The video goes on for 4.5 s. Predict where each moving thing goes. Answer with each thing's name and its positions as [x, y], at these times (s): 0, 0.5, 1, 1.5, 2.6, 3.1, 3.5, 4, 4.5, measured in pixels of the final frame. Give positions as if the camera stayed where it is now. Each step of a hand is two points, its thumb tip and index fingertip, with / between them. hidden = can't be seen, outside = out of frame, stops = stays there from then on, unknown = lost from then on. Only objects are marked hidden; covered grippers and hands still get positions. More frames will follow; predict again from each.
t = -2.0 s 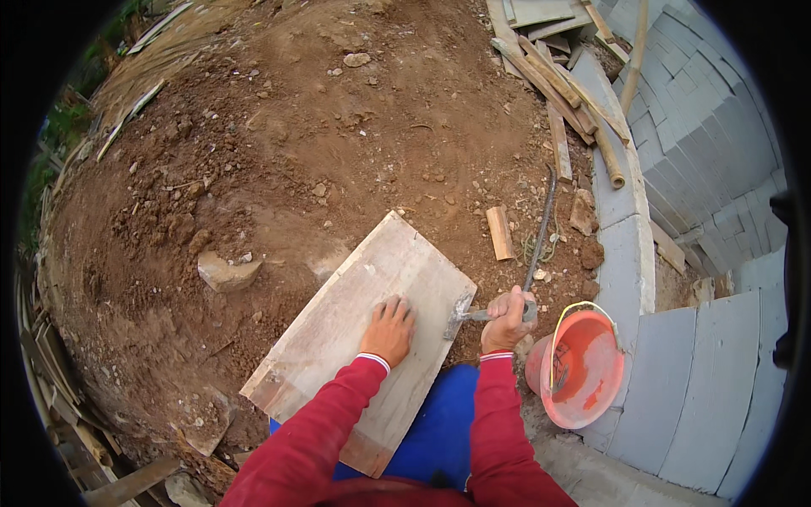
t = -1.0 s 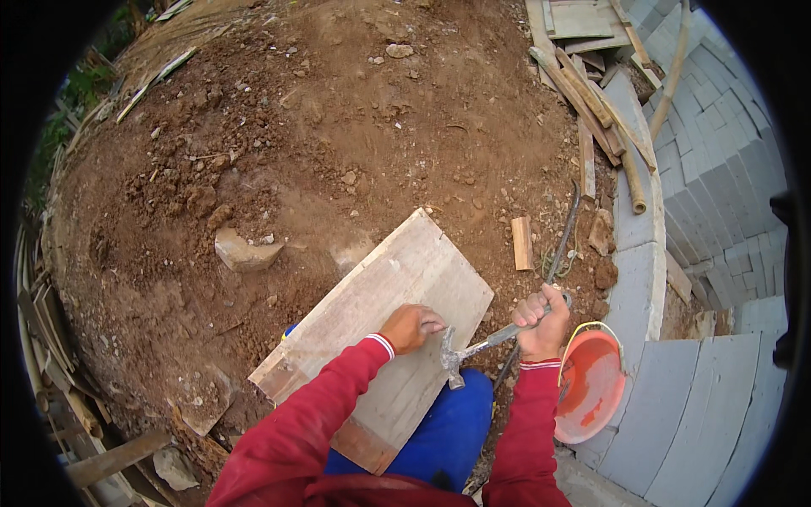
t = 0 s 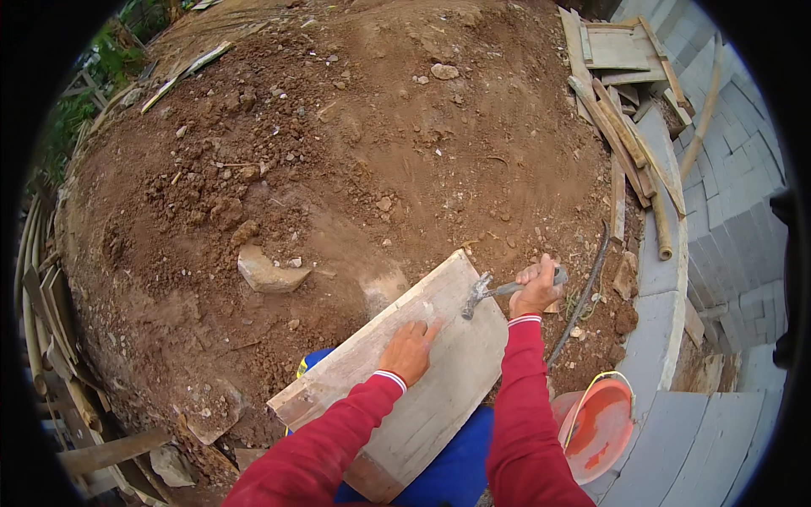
small plywood board: [399, 374] [400, 375] [394, 324] [346, 325] hidden hidden [396, 338] [399, 376] [397, 370]
claw hammer with grey handle: [503, 289] [483, 302] hidden hidden hidden hidden hidden [510, 417] [510, 417]
left hand: [425, 344]/[435, 326] [427, 340]/[433, 323] [450, 345]/[455, 336] [437, 371]/[442, 366] [368, 383]/[373, 375] [385, 379]/[386, 369] [387, 410]/[390, 397] [318, 422]/[290, 402] [305, 417]/[289, 400]
right hand: [547, 254]/[545, 267] [499, 287]/[495, 303] [552, 374]/[541, 399] [529, 405]/[523, 437] [444, 405]/[450, 393] [381, 440]/[381, 425] [393, 452]/[391, 446] [465, 397]/[464, 394] [509, 308]/[510, 313]

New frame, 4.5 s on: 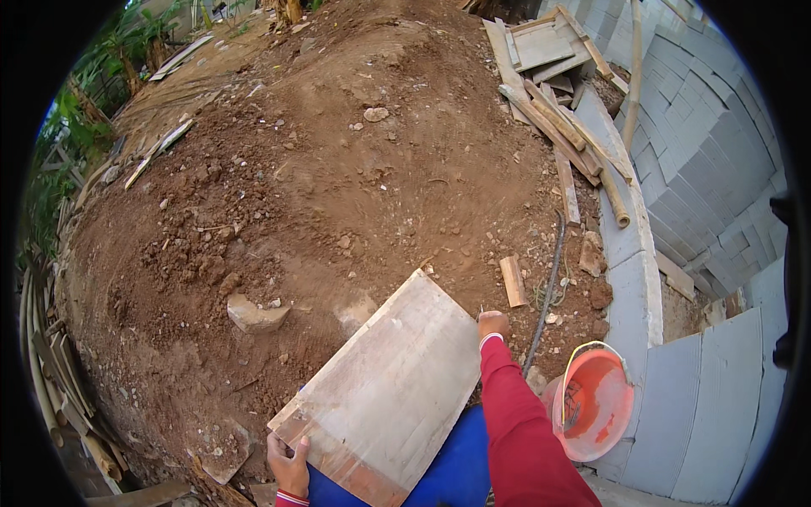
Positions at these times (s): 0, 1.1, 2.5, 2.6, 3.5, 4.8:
small plywood board: [384, 387] [397, 394] [676, 349] [713, 295] [497, 40] [497, 40]
left hand: [305, 438]/[289, 426] [313, 423]/[298, 406] [408, 408]/[406, 398] [405, 407]/[403, 398] [393, 391]/[394, 389] [322, 420]/[327, 412]
right hand: [483, 314]/[486, 318] [617, 403]/[625, 399] [659, 480]/[670, 460] [693, 442]/[702, 420] [508, 447]/[521, 442] [501, 426]/[522, 420]

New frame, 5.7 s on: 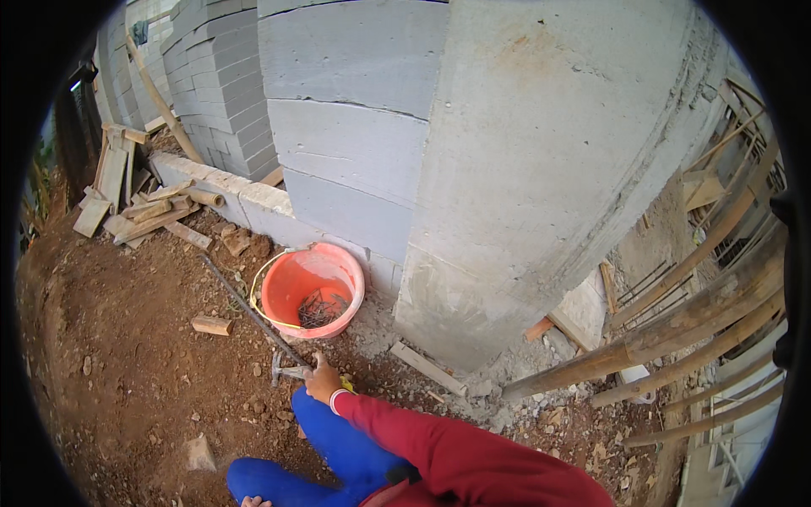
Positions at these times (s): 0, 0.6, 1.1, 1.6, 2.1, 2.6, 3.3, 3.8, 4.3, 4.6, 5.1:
large whitish formwork panel: hidden [580, 284] [580, 284] [580, 284] [580, 284] [580, 284] [580, 284] [580, 284] [572, 284] [590, 260] [620, 225]
left hand: [253, 502]/[246, 495] [266, 466]/[270, 468] outside [655, 323]/[615, 320] [599, 257]/[571, 270] [512, 320]/[495, 339] [587, 395]/[578, 406] [630, 353]/[614, 352] [627, 341]/[612, 338] [623, 344]/[607, 341] [606, 365]/[585, 366]
right hand: [305, 372]/[314, 358] [370, 405]/[371, 398] [514, 500]/[513, 498] [614, 478]/[603, 478] outside [652, 440]/[646, 444] [607, 347]/[603, 353] [564, 336]/[550, 350] [569, 332]/[553, 339] [592, 316]/[577, 323] [632, 243]/[620, 245]

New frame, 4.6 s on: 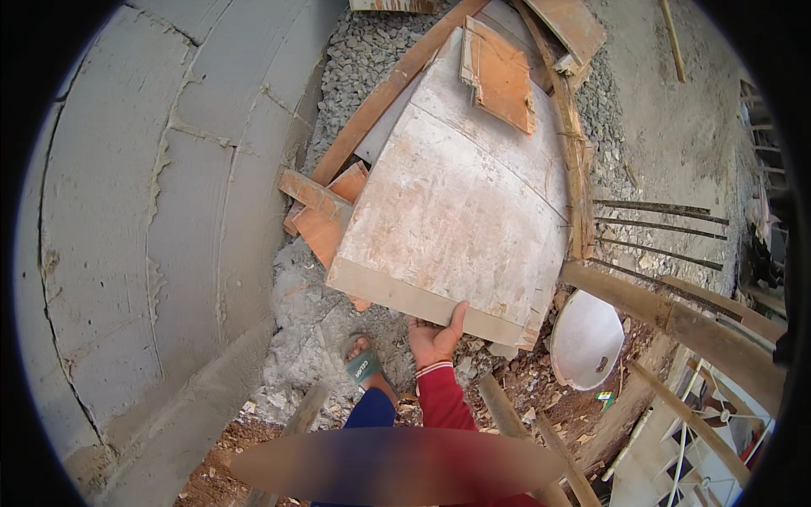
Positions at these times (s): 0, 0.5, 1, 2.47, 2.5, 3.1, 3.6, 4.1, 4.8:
large whitish formwork panel: [459, 196] [547, 143] [477, 241] outside outside outside outside outside hidden
left hand: outside [354, 495]/[326, 478] [346, 506]/[334, 495] outside outside outside outside outside outside
right hand: [468, 304]/[446, 296] [600, 222]/[561, 190] [595, 270]/[548, 251] outside outside outside outside outside outside/[122, 502]

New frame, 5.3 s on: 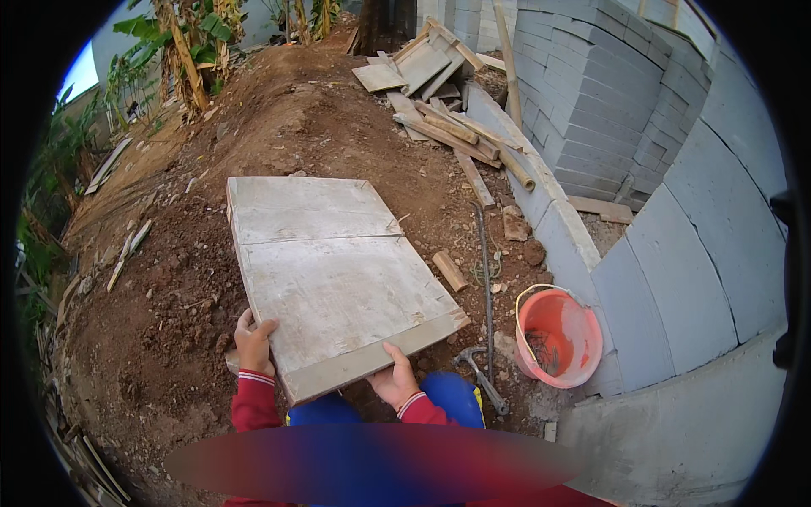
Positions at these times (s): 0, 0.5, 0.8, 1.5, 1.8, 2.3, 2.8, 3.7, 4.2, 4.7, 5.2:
claw hammer with grey handle: [483, 379] [481, 372] [482, 374] [383, 378] [359, 357] [328, 376] [337, 372] [333, 369] [341, 371] [332, 368] [323, 374]
large whitish formwork panel: [336, 273] [324, 279] [328, 282] [330, 276] [331, 265] [328, 265] [325, 273] [324, 271] [322, 277] [323, 280] [316, 279]
left hand: [273, 320]/[256, 305] [268, 332]/[256, 322] [268, 333]/[258, 330] [289, 346]/[292, 350] [300, 335]/[294, 347] [292, 334]/[294, 349] [288, 342]/[288, 356] [288, 346]/[290, 358] [395, 370]/[385, 353] [387, 355]/[371, 355] [373, 362]/[353, 346]
right hand: [388, 342]/[375, 339] [486, 392]/[495, 381] [482, 389]/[486, 390] [402, 383]/[391, 389] [376, 360]/[375, 368] [350, 371]/[350, 377] [358, 372]/[360, 379] [372, 342]/[375, 342] [460, 292]/[414, 295] [483, 280]/[444, 286] [361, 366]/[372, 356]

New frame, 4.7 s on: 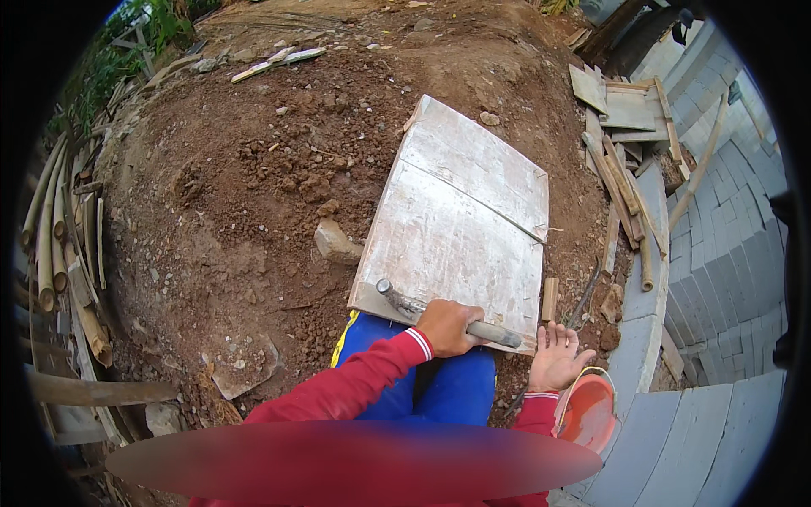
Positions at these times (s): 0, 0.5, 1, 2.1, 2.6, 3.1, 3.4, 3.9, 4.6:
claw hammer with grey handle: [433, 316] [431, 319] [468, 295] [512, 365] [506, 362] [510, 347] [513, 342] [519, 341] [537, 307]
left hand: [485, 340]/[471, 328] [474, 339]/[468, 312] [356, 258]/[362, 274] unknown
right hand: [596, 343]/[567, 322] [471, 338]/[477, 333] [465, 343]/[467, 353] [498, 369]/[499, 371] [487, 355]/[493, 358] [489, 352]/[500, 351] [494, 349]/[503, 346] [510, 357]/[509, 353] [548, 305]/[545, 310]

